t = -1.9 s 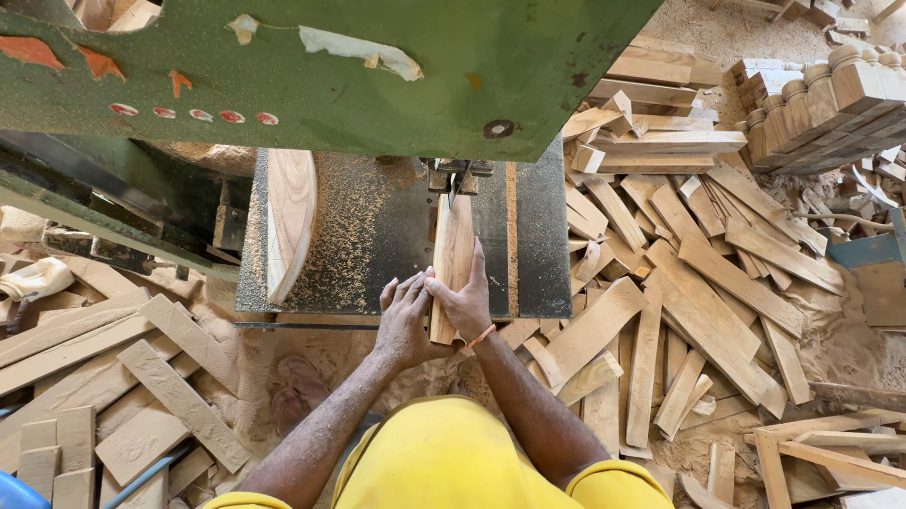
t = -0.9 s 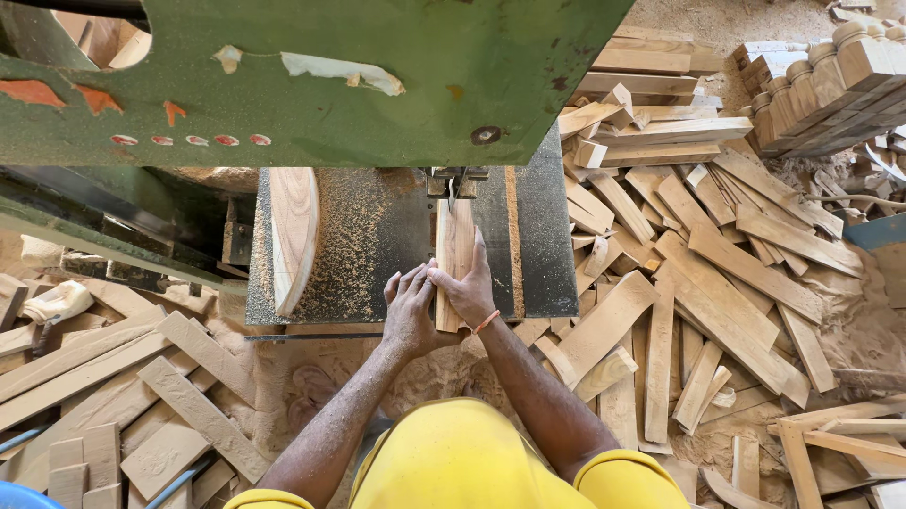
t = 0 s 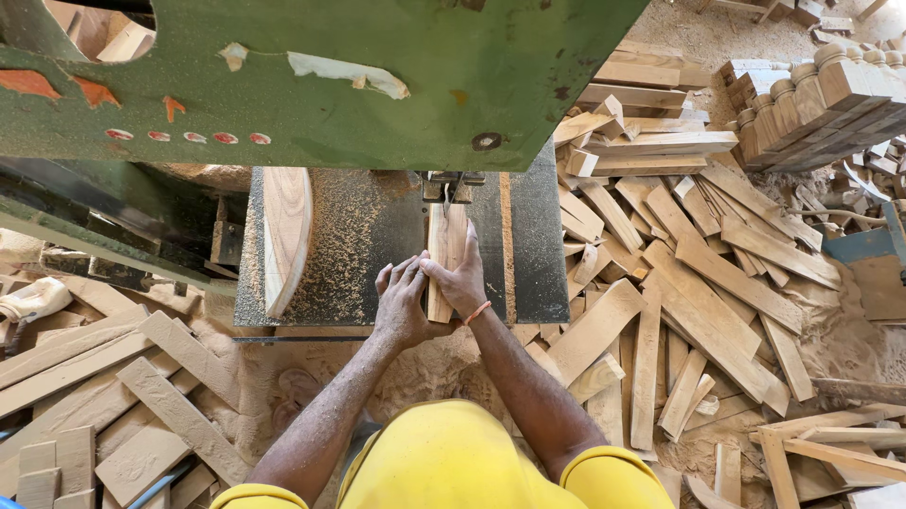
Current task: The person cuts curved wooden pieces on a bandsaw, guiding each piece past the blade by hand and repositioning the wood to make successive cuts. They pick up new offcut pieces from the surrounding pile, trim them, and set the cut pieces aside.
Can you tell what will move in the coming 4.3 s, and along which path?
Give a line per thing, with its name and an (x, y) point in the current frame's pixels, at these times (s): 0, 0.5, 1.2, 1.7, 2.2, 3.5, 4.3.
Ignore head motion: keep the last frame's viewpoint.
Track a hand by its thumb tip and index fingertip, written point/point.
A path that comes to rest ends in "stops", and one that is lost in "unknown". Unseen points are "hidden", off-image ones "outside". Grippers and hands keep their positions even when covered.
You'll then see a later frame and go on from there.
left hand: (457, 328)/(425, 261) (459, 321)/(424, 255) (460, 313)/(425, 249) (428, 313)/(422, 267) (427, 312)/(422, 266) (428, 291)/(425, 255) (427, 281)/(426, 246)
right hand: (425, 262)/(470, 219) (422, 256)/(468, 213) (421, 251)/(468, 208) (425, 280)/(466, 251) (424, 273)/(462, 247) (425, 256)/(465, 227) (427, 248)/(465, 217)

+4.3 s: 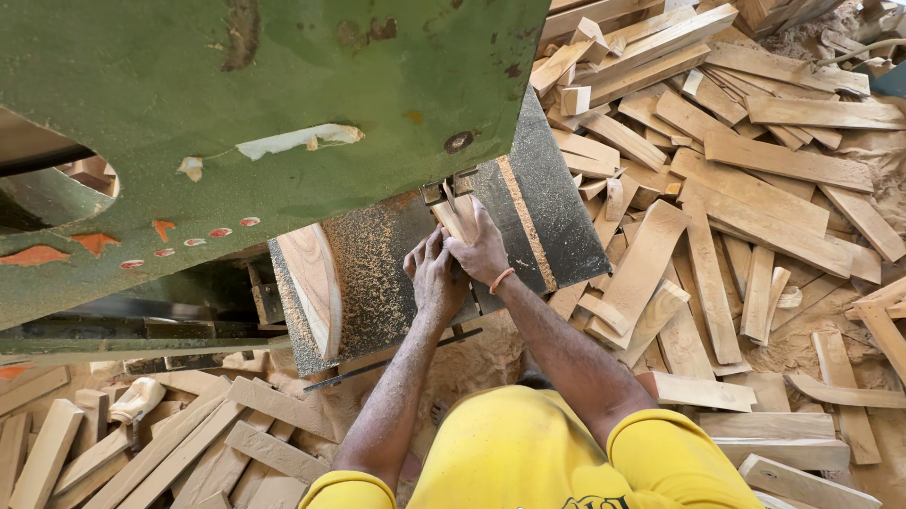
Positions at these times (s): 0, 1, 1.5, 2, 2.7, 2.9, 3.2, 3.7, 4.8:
left hand: (461, 269)/(449, 237) (460, 263)/(444, 232) (461, 253)/(443, 224) (472, 246)/(438, 216) (406, 194)/(399, 185) (420, 179)/(412, 180) (417, 181)/(407, 186) (419, 178)/(417, 167) (422, 153)/(408, 141)
right hand: (450, 238)/(475, 195) (452, 237)/(472, 193) (446, 224)/(460, 208) (471, 227)/(471, 205) (465, 215)/(466, 197) (464, 213)/(464, 196) (463, 212)/(461, 196) (460, 209)/(460, 193) (450, 203)/(449, 195)

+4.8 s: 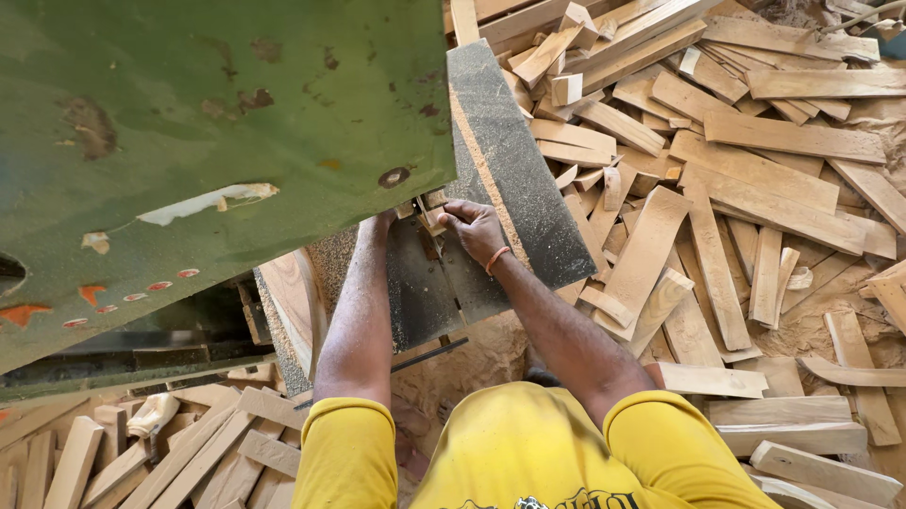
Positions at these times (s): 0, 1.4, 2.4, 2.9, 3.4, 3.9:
curved wooden leg piece: (433, 219) (506, 212) (607, 295) (545, 151) (537, 143) (523, 135)
left hand: (403, 161)/(388, 149) (442, 366)/(445, 360) (517, 331)/(522, 282) (528, 222)/(509, 191) (446, 278)/(433, 272) (434, 292)/(430, 287)
right hand: (431, 210)/(431, 202) (547, 258)/(556, 235) (703, 323)/(699, 296) (527, 231)/(518, 187) (485, 244)/(489, 214) (473, 225)/(479, 195)

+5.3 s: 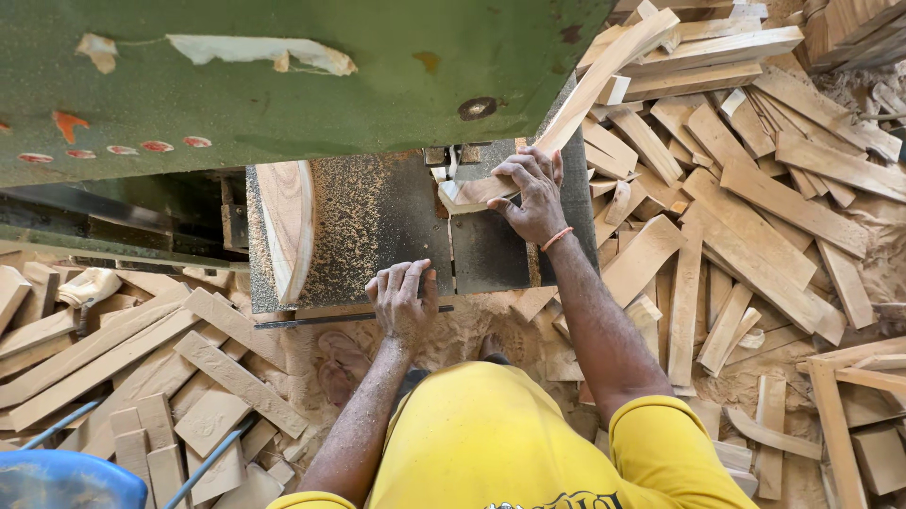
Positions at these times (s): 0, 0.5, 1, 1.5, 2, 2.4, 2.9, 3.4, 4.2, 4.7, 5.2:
curved wooden leg piece: (562, 124) (561, 118) (559, 116) (563, 110) (566, 103) (562, 102) (556, 102) (550, 103) (567, 111) (566, 202) (530, 324)
left hand: (430, 269)/(424, 262) (429, 273)/(422, 263) (427, 273)/(419, 264) (429, 273)/(423, 266) (429, 274)/(424, 264) (427, 275)/(421, 265) (424, 278)/(419, 268) (420, 277)/(416, 268) (422, 275)/(419, 272) (429, 291)/(427, 288) unknown
right hand: (481, 205)/(497, 175) (479, 204)/(493, 173) (478, 201)/(489, 170) (477, 202)/(488, 173) (475, 201)/(488, 169) (474, 196)/(486, 164) (470, 198)/(483, 166) (467, 194)/(478, 163) (484, 202)/(490, 175) (520, 285)/(560, 277) (500, 433)/(497, 393)

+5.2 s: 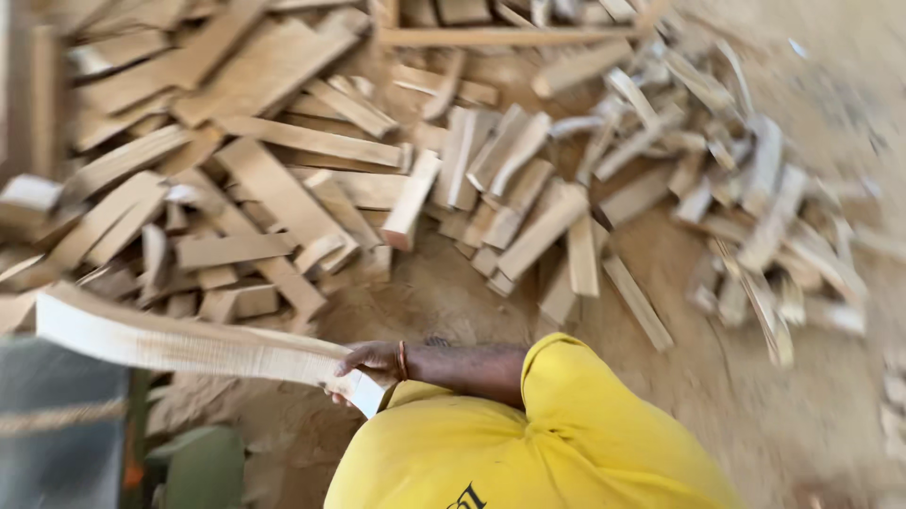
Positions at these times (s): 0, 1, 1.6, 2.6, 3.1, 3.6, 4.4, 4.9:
wide curved wooden leg blank: outside outside outside outside outside (83, 430) outside outside
right hand: (332, 376)/(308, 370) (511, 181)/(513, 173) (315, 361)/(323, 352) (188, 457)/(125, 426) (283, 244)/(244, 231) (243, 255)/(196, 244) (34, 291)/(44, 261) (181, 399)/(68, 386)

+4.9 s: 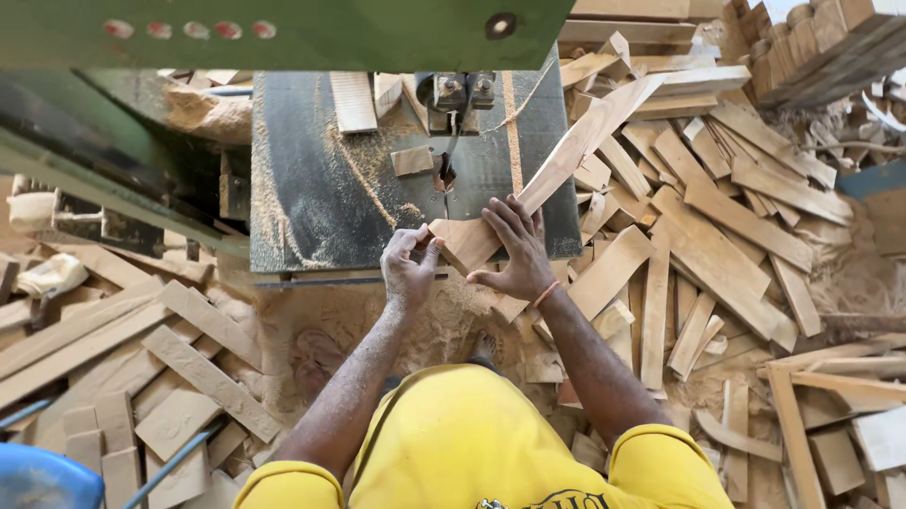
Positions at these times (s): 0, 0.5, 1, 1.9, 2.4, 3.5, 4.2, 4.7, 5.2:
wide curved wooden leg blank: (549, 173) (549, 134) (546, 125) (543, 131) (542, 130) (531, 127) (528, 121) (534, 110) (541, 99)
left hand: (439, 238)/(426, 227) (440, 180)/(433, 178) (440, 174)/(432, 171) (434, 181)/(427, 177) (434, 177)/(427, 173) (427, 170)/(419, 169) (425, 162)/(410, 165) (399, 145)/(392, 148) (340, 244)/(332, 244)
right hand: (469, 280)/(490, 208) (473, 232)/(492, 159) (471, 225)/(490, 155) (469, 227)/(486, 160) (468, 226)/(485, 157) (462, 222)/(478, 151) (460, 215)/(476, 144) (457, 206)/(474, 136) (472, 185)/(477, 131)

